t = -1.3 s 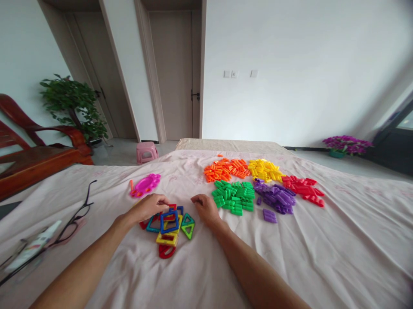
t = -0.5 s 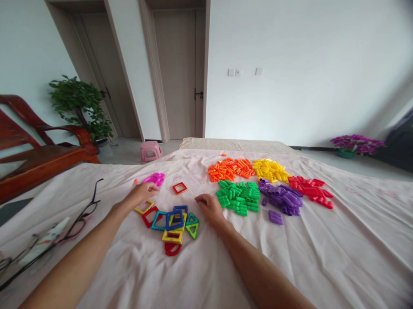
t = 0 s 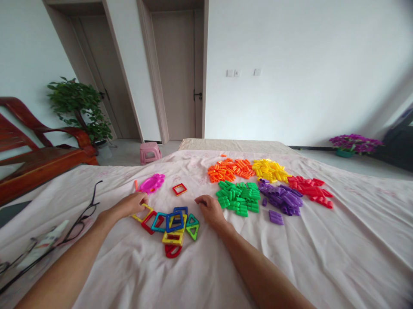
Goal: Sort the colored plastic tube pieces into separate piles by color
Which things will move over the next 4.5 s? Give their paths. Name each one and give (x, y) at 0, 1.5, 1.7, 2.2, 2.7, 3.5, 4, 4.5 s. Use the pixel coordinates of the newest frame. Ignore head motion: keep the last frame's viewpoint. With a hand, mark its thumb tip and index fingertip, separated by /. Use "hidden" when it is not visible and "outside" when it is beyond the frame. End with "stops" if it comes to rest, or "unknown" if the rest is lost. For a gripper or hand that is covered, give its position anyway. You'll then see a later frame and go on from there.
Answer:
red and yellow square magnetic tile: (143, 213) (172, 183) (180, 185) (182, 187) (186, 186) (182, 185) stops
red square magnetic tile: (150, 221) (150, 221) (150, 221) (150, 221) (150, 221) (150, 221) (152, 218) (151, 197)
left hand: (143, 207)/(145, 205) (176, 188)/(170, 180) (186, 189)/(177, 183) (183, 194)/(185, 186) (188, 193)/(188, 183) (183, 184)/(176, 176) (143, 229)/(159, 212) (149, 206)/(152, 193)

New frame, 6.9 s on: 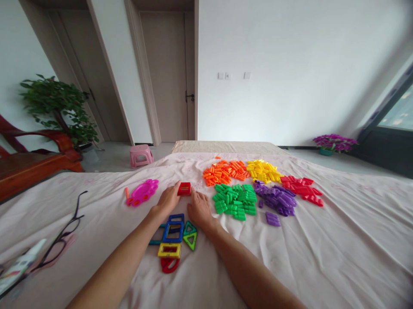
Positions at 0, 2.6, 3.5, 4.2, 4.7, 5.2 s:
light blue square magnetic tile: (157, 235) (174, 216) (184, 206) (184, 207) stops
dark blue square magnetic tile: (173, 232) (171, 210) (161, 209) (164, 202) (175, 207) (184, 206)
dark blue square magnetic tile: (176, 221) (181, 212) hidden hidden hidden hidden
yellow and red rectangular magnetic tile: (169, 250) (162, 224) (167, 222) (167, 222) (167, 222) (170, 218)
red semicircle magnetic tile: (170, 264) (168, 229) (173, 230) stops
right hand: (192, 205)/(191, 188) (174, 222)/(172, 199) (183, 216)/(184, 198) (180, 213)/(179, 198) (175, 218)/(175, 199) (185, 212)/(182, 199)

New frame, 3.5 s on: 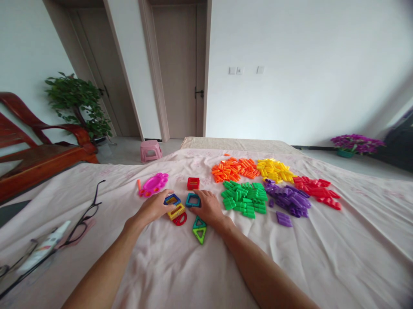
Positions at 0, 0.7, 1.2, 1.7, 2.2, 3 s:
dark blue square magnetic tile: (172, 201) (175, 194) (187, 200) (195, 200) stops
left hand: (173, 206)/(173, 193) (176, 199)/(177, 187) (184, 208)/(187, 188) (180, 220)/(184, 197) (171, 210)/(177, 201) unknown
right hand: (192, 209)/(193, 192) (189, 207)/(189, 192) (185, 211)/(185, 193) (194, 206)/(191, 193) (189, 213)/(184, 199) (184, 221)/(181, 216)

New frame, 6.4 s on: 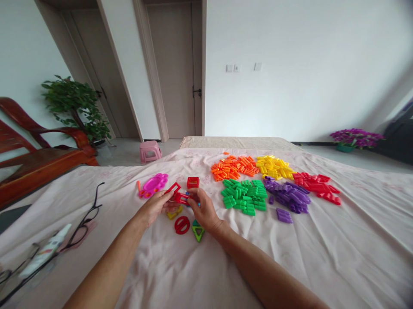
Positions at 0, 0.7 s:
yellow and red rectangular magnetic tile: (172, 190) (188, 192)
left hand: (177, 191)/(180, 194) (189, 197)/(192, 192)

